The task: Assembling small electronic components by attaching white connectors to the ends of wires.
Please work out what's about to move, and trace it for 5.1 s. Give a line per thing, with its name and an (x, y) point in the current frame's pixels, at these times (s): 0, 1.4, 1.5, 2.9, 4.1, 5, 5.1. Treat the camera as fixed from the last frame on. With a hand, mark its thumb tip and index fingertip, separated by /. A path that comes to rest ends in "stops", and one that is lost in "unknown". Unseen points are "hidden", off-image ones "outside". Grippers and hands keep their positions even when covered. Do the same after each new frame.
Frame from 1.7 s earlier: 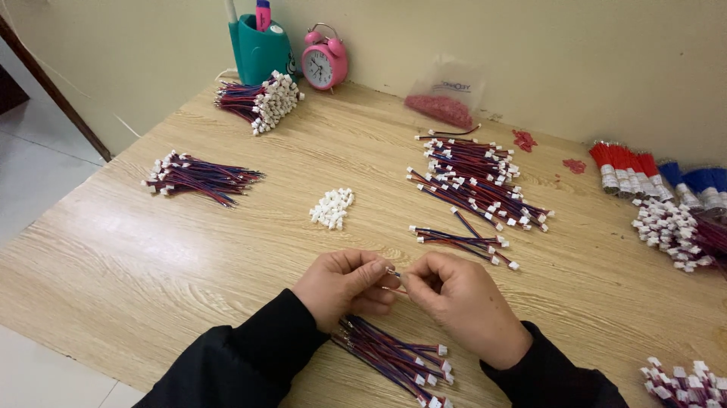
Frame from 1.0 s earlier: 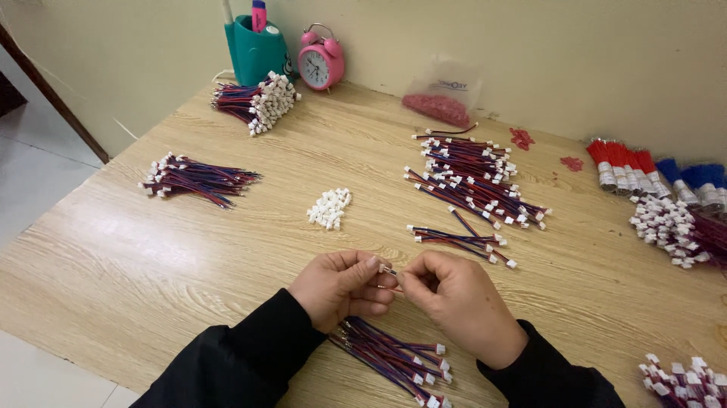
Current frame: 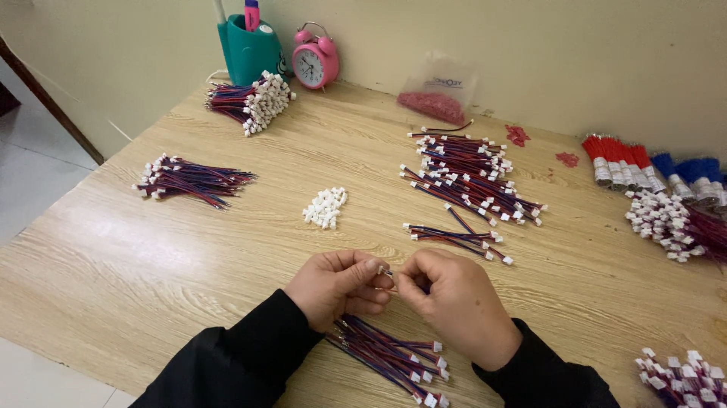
red and blue wire pair with white plug: (392, 277) (394, 276) (394, 276) (417, 281) (389, 264) stops
small white connector: (381, 270) (381, 271) (381, 270) (378, 255) (376, 262) (382, 261) (383, 259)
left hand: (376, 266)/(383, 269) (376, 266)/(386, 273) (375, 266)/(386, 271) (372, 253)/(378, 257) (370, 258)/(373, 248) (376, 259)/(377, 252) (376, 258)/(379, 251)
right hand: (399, 279)/(406, 291) (402, 281)/(409, 293) (402, 280)/(407, 291) (384, 275)/(381, 273) (389, 272)/(397, 279) (387, 268)/(394, 273) (387, 267)/(393, 273)

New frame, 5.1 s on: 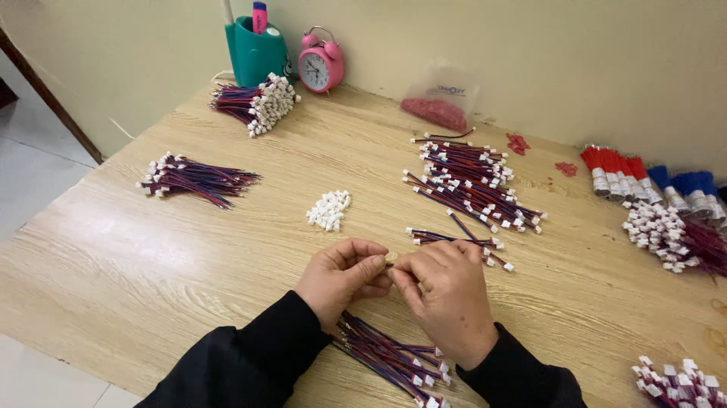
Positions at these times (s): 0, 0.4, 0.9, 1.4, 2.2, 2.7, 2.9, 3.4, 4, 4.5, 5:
red and blue wire pair with white plug: (392, 266) (436, 241) hidden hidden hidden hidden hidden hidden hidden hidden hidden
small white connector: (386, 263) (418, 243) hidden hidden hidden hidden hidden hidden hidden hidden hidden
red and blue wire pair with white plug: hidden hidden (412, 351) (420, 323) (425, 311) (418, 297) (398, 294) (399, 286) (399, 285) (388, 294) (399, 286)
left hand: (380, 262)/(382, 255) (380, 274)/(379, 253) (393, 355)/(388, 338) (384, 357)/(375, 347) (416, 309)/(415, 316) (379, 291)/(380, 299) (391, 297)/(392, 302) (387, 286)/(386, 285) (386, 283)/(386, 286) (376, 287)/(378, 292) (340, 232)/(339, 226)
right hand: (392, 271)/(398, 278) (424, 248)/(430, 248) (434, 357)/(426, 340) (466, 328)/(460, 324) (447, 322)/(438, 312) (448, 293)/(447, 274) (402, 300)/(403, 290) (405, 287)/(418, 305) (407, 282)/(404, 284) (392, 292)/(396, 305) (401, 283)/(403, 293)

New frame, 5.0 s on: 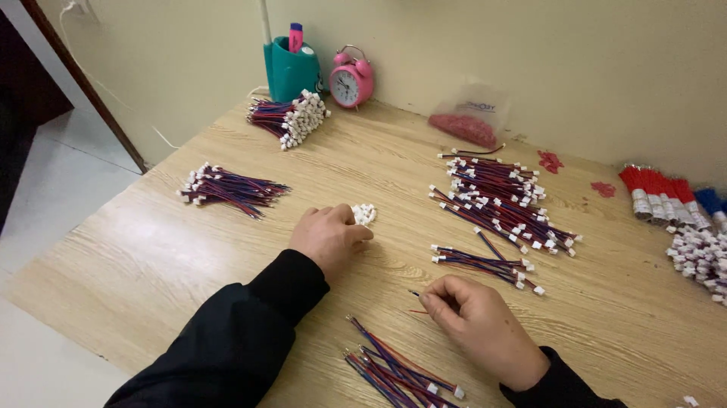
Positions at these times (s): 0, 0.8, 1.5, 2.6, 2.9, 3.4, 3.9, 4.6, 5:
left hand: (365, 243)/(364, 238) (399, 292)/(396, 284) (399, 299)/(401, 284) (399, 302)/(402, 289) (400, 299)/(405, 288) (403, 299)/(405, 288) (405, 301)/(407, 285) (405, 298)/(407, 288) (405, 295)/(409, 286)

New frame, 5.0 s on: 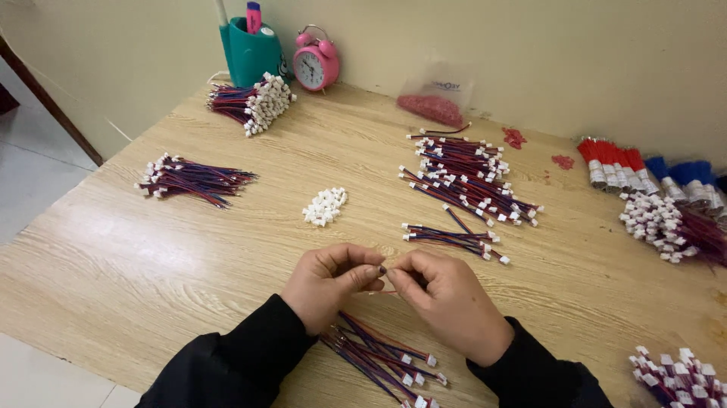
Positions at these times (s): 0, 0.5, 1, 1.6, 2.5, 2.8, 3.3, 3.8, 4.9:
red and blue wire pair with white plug: (389, 280) (389, 270) (388, 267) (389, 267) (440, 223) hidden hidden hidden hidden
small white connector: (381, 269) (370, 260) (373, 265) (375, 267) (410, 218) hidden hidden hidden hidden
red and blue wire pair with white plug: hidden hidden hidden hidden hidden hidden (400, 310) (415, 311) (415, 287)
left hand: (376, 275)/(379, 265) (364, 262)/(368, 255) (367, 265)/(371, 259) (368, 268)/(373, 260) (408, 219)/(408, 212) (392, 289)/(395, 265) (378, 357)/(382, 285) (413, 308)/(411, 318) (367, 283)/(364, 294)
right hand: (392, 276)/(390, 286) (380, 285)/(376, 283) (393, 274)/(397, 282) (391, 272)/(395, 280) (436, 265)/(436, 254) (423, 357)/(426, 343) (443, 326)/(439, 317) (424, 315)/(418, 275) (464, 280)/(462, 255)

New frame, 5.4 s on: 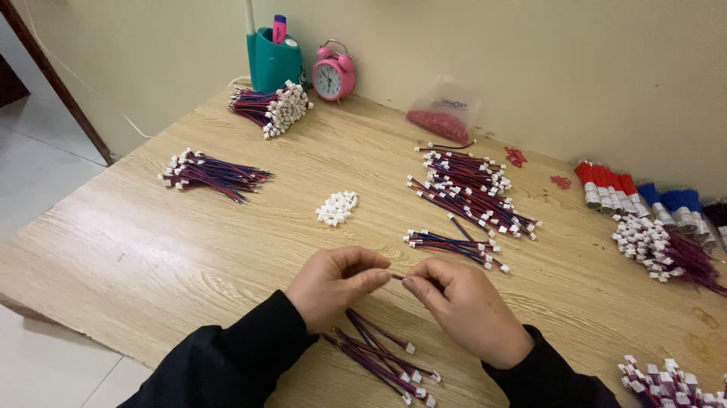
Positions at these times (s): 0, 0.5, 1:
right hand: (402, 282)/(409, 294) (403, 282)/(407, 293) (403, 281)/(394, 271)

